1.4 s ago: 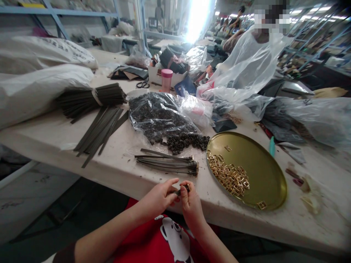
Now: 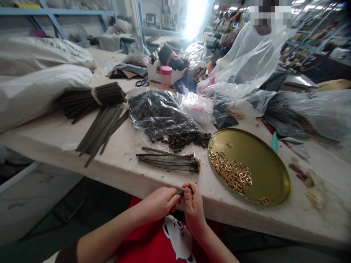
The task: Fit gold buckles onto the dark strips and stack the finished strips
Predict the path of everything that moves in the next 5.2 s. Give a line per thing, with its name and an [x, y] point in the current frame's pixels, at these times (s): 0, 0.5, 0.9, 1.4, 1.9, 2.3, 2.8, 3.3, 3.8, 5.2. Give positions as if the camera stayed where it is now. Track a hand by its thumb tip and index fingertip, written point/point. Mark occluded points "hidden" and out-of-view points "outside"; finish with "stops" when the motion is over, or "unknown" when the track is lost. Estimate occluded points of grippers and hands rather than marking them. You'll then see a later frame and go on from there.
dark strip with gold buckle: [178, 195] [179, 194] [157, 178] [159, 174] [160, 171] [162, 168] stops
dark strip: [116, 124] [116, 124] [116, 124] [116, 124] [111, 130] [152, 165] [157, 216] [161, 217] [166, 212] [161, 179]
left hand: [178, 197]/[175, 209] [182, 196]/[179, 209] [180, 179]/[176, 180] [129, 131]/[130, 130] [115, 130]/[111, 131] [138, 168]/[140, 168] [181, 202]/[182, 199] [185, 198]/[184, 194] [184, 200]/[181, 199] [174, 167]/[170, 172]
right hand: [187, 189]/[183, 189] [186, 193]/[183, 190] [186, 182]/[182, 173] unknown

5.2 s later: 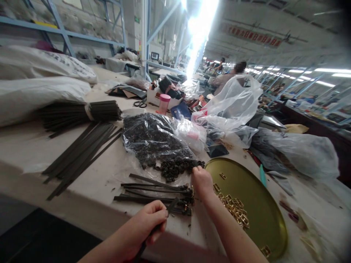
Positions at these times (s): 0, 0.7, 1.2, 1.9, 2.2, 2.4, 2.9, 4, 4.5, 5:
dark strip: [154, 229] [163, 246] outside outside outside outside outside outside outside [174, 233]
small dark keeper loop: [195, 169] [191, 217] [186, 243] [180, 243] [182, 248] [184, 251] [189, 246] [183, 254] [181, 251] [178, 224]
left hand: [171, 211]/[166, 218] [179, 226]/[173, 235] [175, 251]/[170, 259] [172, 252]/[167, 255] [171, 258]/outside outside [174, 252]/[180, 252] [182, 261]/outside [189, 261]/[184, 262] [184, 225]/[179, 238]
right hand: [196, 174]/[194, 175] [191, 220]/[190, 224] [188, 243]/[190, 247] [183, 239]/[186, 245] [184, 247]/[188, 251] [186, 251]/[190, 253] [193, 246]/[194, 249] [184, 258]/[179, 253] [181, 262]/[176, 249] [212, 188]/[210, 190]

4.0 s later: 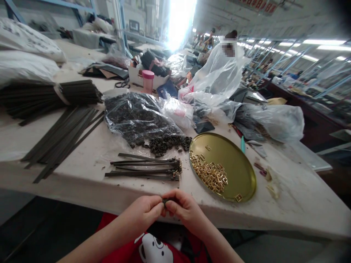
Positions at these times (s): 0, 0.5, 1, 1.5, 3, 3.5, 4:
dark strip: [154, 212] [154, 206] [154, 189] [156, 189] [148, 205] [147, 209] [148, 210]
small dark keeper loop: [165, 202] [163, 200] [161, 184] hidden hidden hidden hidden
gold buckle: hidden hidden [192, 155] [178, 181] [167, 202] [165, 206] [165, 207]
left hand: [164, 207]/[161, 219] [168, 204]/[167, 208] [165, 182]/[164, 194] [169, 185]/[164, 196] [162, 200]/[160, 208] [158, 206]/[160, 210] [163, 206]/[166, 209]
right hand: [166, 204]/[163, 203] [162, 206]/[160, 200] [195, 156]/[193, 159] [181, 182]/[175, 184] [167, 208]/[164, 196] [170, 204]/[166, 196] [168, 206]/[164, 194]

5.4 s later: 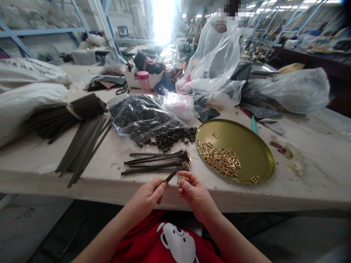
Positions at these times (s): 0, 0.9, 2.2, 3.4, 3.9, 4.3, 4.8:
dark strip: [157, 190] [163, 195] [162, 191] [161, 190] stops
gold buckle: [179, 180] [172, 194] [170, 188] [172, 186] [173, 182] [172, 184] [171, 184]
left hand: [168, 184]/[168, 194] [173, 196]/[173, 199] [173, 188]/[172, 193] [172, 188]/[173, 192] [175, 184]/[172, 184] [173, 186]/[172, 186] [171, 185]/[167, 191]
right hand: [178, 181]/[178, 175] [174, 190]/[174, 191] [171, 186]/[175, 185] [174, 179]/[175, 185] [174, 180]/[175, 181] [173, 181]/[173, 182] [176, 189]/[173, 187]

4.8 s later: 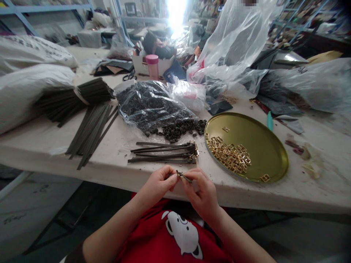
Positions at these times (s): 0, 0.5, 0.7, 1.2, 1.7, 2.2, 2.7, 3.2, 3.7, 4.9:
dark strip: [170, 178] [170, 178] [170, 178] [172, 184] [173, 185] [172, 181] [172, 181] [174, 185] [181, 186] [176, 167]
gold buckle: [180, 175] [177, 176] [178, 177] [181, 184] [181, 184] [180, 178] [177, 176] [179, 182] [184, 184] [183, 164]
left hand: [179, 175]/[175, 181] [178, 177]/[176, 183] [178, 179]/[176, 184] [179, 184]/[177, 189] [178, 185]/[177, 190] [180, 183]/[180, 187] [180, 180]/[182, 185] [177, 188]/[181, 194] [183, 189]/[193, 181] [183, 166]/[184, 171]
right hand: [186, 180]/[182, 178] [181, 182]/[177, 179] [182, 187]/[178, 183] [185, 188]/[187, 190] [184, 188]/[187, 188] [182, 180]/[185, 179] [183, 185]/[177, 175] [188, 184]/[182, 182] [187, 178]/[186, 184] [186, 164]/[186, 166]

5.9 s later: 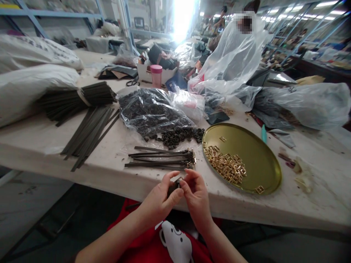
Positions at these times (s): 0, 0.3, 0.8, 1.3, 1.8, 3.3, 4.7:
dark strip: [172, 188] [171, 188] [172, 188] [174, 189] [175, 192] [175, 200] [175, 200]
small dark keeper loop: hidden hidden hidden hidden [178, 191] [175, 199] [177, 199]
gold buckle: [180, 181] [177, 183] [182, 182] [183, 183] [184, 189] [192, 193] [188, 199]
left hand: [181, 187]/[180, 174] [175, 188]/[178, 172] [181, 187]/[179, 185] [182, 188]/[181, 189] [178, 193]/[173, 196] [176, 197]/[178, 194] [179, 202]/[179, 202]
right hand: [182, 180]/[183, 172] [178, 183]/[172, 174] [184, 182]/[179, 172] [185, 184]/[181, 173] [181, 191]/[178, 182] [184, 192]/[185, 196] [182, 197]/[178, 195]

